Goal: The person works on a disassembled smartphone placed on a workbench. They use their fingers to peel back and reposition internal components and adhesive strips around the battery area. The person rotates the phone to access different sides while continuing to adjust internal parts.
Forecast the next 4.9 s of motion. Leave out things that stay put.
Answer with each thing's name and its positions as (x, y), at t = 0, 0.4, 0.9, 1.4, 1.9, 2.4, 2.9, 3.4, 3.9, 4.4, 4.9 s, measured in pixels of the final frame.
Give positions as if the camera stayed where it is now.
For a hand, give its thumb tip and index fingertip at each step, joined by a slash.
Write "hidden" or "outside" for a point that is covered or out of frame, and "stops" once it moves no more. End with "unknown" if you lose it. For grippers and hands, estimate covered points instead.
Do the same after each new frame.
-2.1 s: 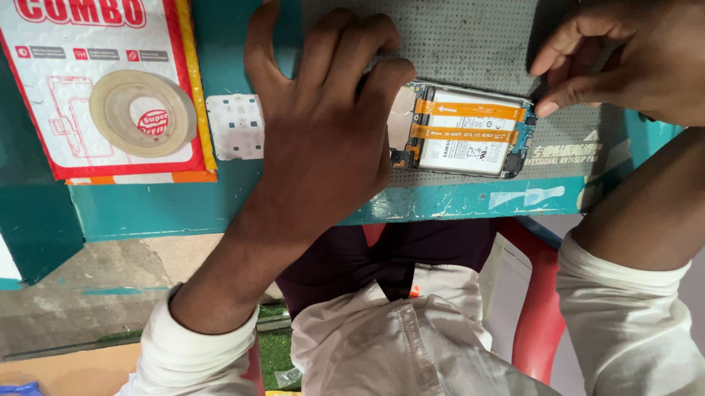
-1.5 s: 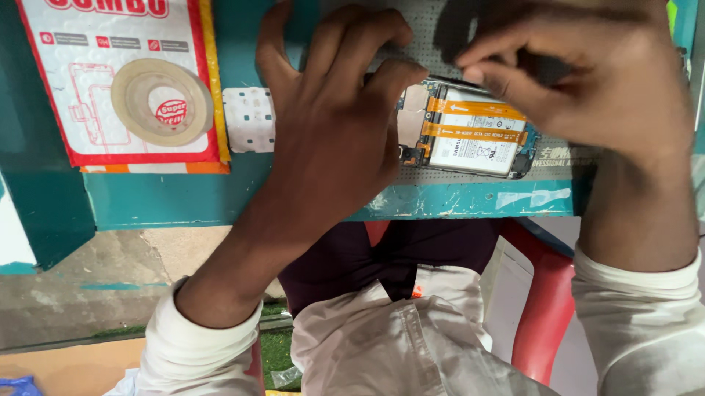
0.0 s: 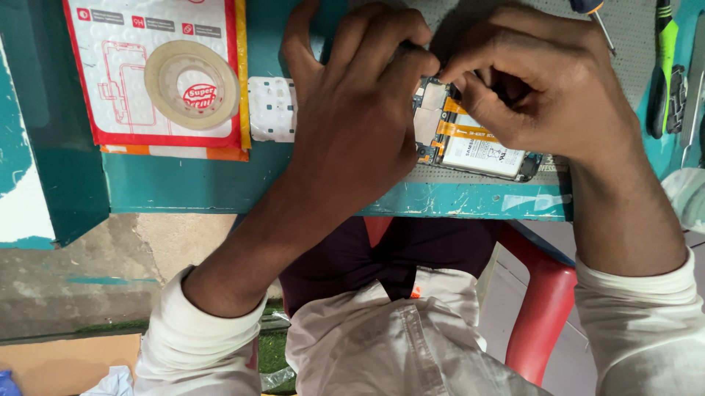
opened smartphone with exposed battery: (460, 130) (458, 129) (457, 129) (455, 129) (459, 122) (471, 101) (479, 104) (499, 117) (489, 116) stops
left hand: (407, 104)/(428, 67) (405, 98)/(425, 63) (403, 98)/(425, 63) (396, 94)/(418, 69) (417, 103)/(426, 54) (410, 58)/outside (451, 99)/(443, 63) (474, 132)/(458, 80) (476, 140)/(458, 75) (479, 134)/(458, 67) (476, 141)/(457, 71)
right hand: (463, 78)/(455, 66) (469, 81)/(452, 70) (471, 77)/(454, 75) (471, 78)/(452, 74) (449, 166)/(450, 54) (446, 140)/(468, 30) (447, 166)/(493, 27) (532, 64)/(504, 52) (514, 59)/(501, 51) (518, 61)/(503, 45) (503, 61)/(497, 51)

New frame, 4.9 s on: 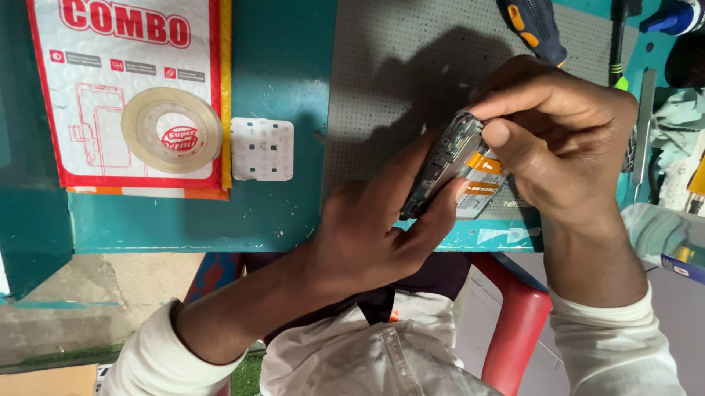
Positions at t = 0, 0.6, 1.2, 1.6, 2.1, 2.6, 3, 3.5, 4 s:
opened smartphone with exposed battery: (466, 173) (467, 171) (467, 172) (465, 171) (466, 170) (465, 170) (464, 170) (440, 153) (443, 144)
left hand: (457, 195)/(443, 131) (463, 195)/(443, 137) (461, 196)/(440, 134) (461, 192)/(440, 129) (462, 193)/(439, 134) (462, 192)/(443, 130) (457, 194)/(439, 132) (417, 151)/(403, 97) (415, 121)/(390, 44)
right hand: (485, 126)/(478, 112) (485, 122)/(481, 109) (479, 120)/(481, 106) (488, 122)/(483, 112) (489, 121)/(484, 106) (485, 117)/(481, 106) (480, 117)/(481, 105) (501, 93)/(478, 84) (516, 133)/(500, 100)

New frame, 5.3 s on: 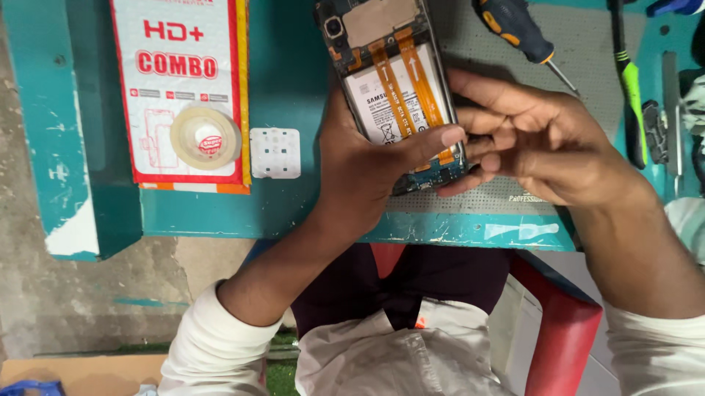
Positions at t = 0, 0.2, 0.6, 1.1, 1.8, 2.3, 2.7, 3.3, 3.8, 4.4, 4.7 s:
opened smartphone with exposed battery: (392, 90) (388, 95) (392, 100) (402, 106) (409, 109) (414, 106) (412, 113) (415, 117) (417, 113) (422, 114) (424, 114)
left hand: (451, 132)/(416, 80) (443, 137)/(398, 85) (447, 132)/(388, 87) (450, 132)/(387, 88) (448, 133)/(391, 96) (456, 124)/(398, 97) (453, 130)/(399, 110) (453, 135)/(397, 111) (454, 134)/(395, 108) (455, 138)/(387, 98) (456, 138)/(384, 94)
right hand: (509, 166)/(455, 78) (490, 174)/(449, 80) (488, 174)/(448, 84) (476, 159)/(446, 79) (470, 161)/(446, 82) (463, 150)/(452, 84) (474, 165)/(452, 85) (464, 169)/(452, 88) (465, 165)/(454, 84) stops

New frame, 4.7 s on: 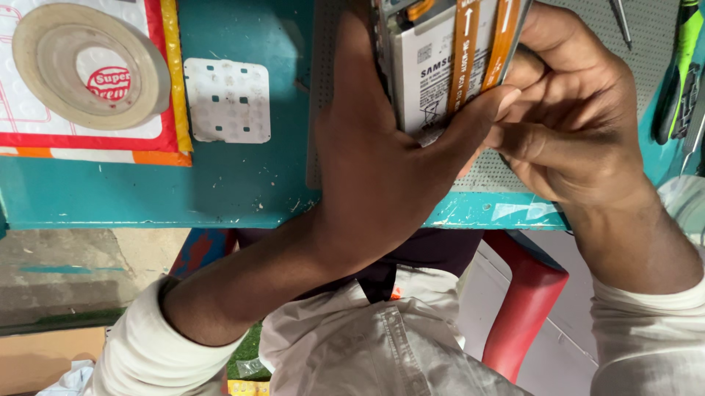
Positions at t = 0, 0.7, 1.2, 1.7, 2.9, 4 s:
opened smartphone with exposed battery: (448, 57) (461, 63) (466, 60) (470, 64) (464, 64) (452, 57)
left hand: (494, 98)/(399, 18) (495, 100)/(412, 38) (492, 109)/(415, 26) (491, 111)/(417, 30) (500, 103)/(418, 32) (508, 99)/(419, 30)
right hand: (498, 134)/(497, 16) (504, 121)/(506, 25) (502, 122)/(510, 27) (500, 125)/(509, 29) (499, 125)/(510, 29) (496, 118)/(506, 25)

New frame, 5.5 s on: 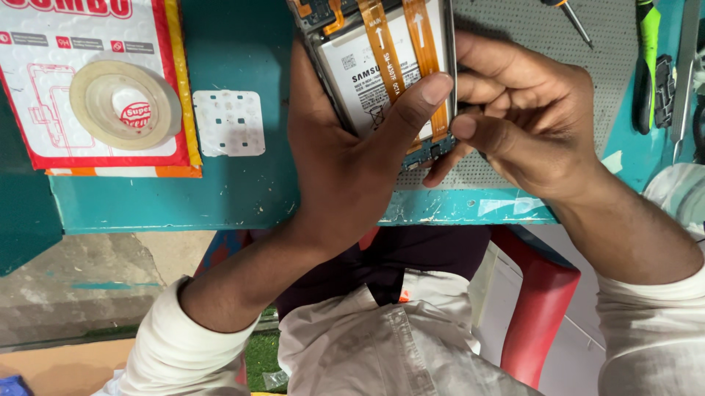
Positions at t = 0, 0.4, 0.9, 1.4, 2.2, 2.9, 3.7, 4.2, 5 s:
opened smartphone with exposed battery: (386, 64) (394, 63) (397, 59) (411, 63) (433, 76) (437, 78) (430, 70) (441, 74) (483, 120)
left hand: (432, 86)/(381, 47) (437, 92)/(389, 45) (443, 105)/(403, 62) (455, 117)/(417, 74) (464, 131)/(432, 80) (468, 132)/(431, 79) (471, 128)/(437, 65) (468, 132)/(434, 86) (478, 157)/(460, 116)
right hand: (465, 119)/(446, 35) (470, 109)/(448, 42) (466, 94)/(456, 55) (480, 71)/(465, 51) (512, 51)/(492, 45) (517, 47)/(492, 49) (531, 43)/(493, 48) (537, 36)/(504, 30) (582, 85)/(538, 77)

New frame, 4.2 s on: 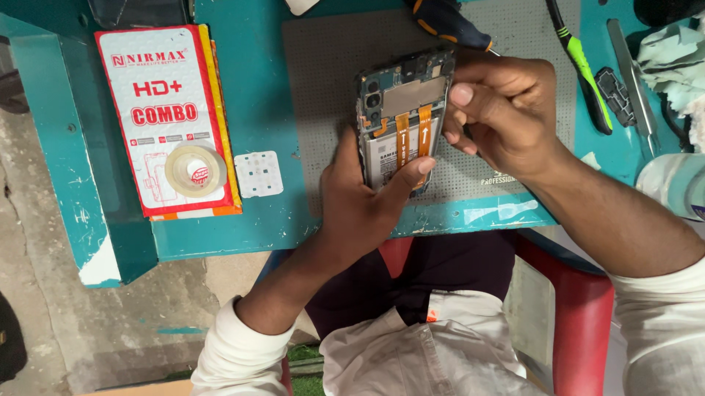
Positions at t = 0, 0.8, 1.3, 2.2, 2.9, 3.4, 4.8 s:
opened smartphone with exposed battery: (401, 125) (430, 152) (431, 155) (375, 107) (375, 144) (395, 176) (396, 172)
left hand: (425, 161)/(400, 134) (440, 178)/(416, 151) (443, 177)/(413, 150) (401, 125)/(375, 86) (331, 84)/(355, 83) (369, 111)/(387, 120) (387, 126)/(397, 128)
right hand: (462, 90)/(439, 90) (484, 119)/(459, 118) (479, 124)/(469, 129) (426, 109)/(412, 95) (404, 126)/(391, 123) (430, 107)/(410, 113) (425, 108)/(411, 83)

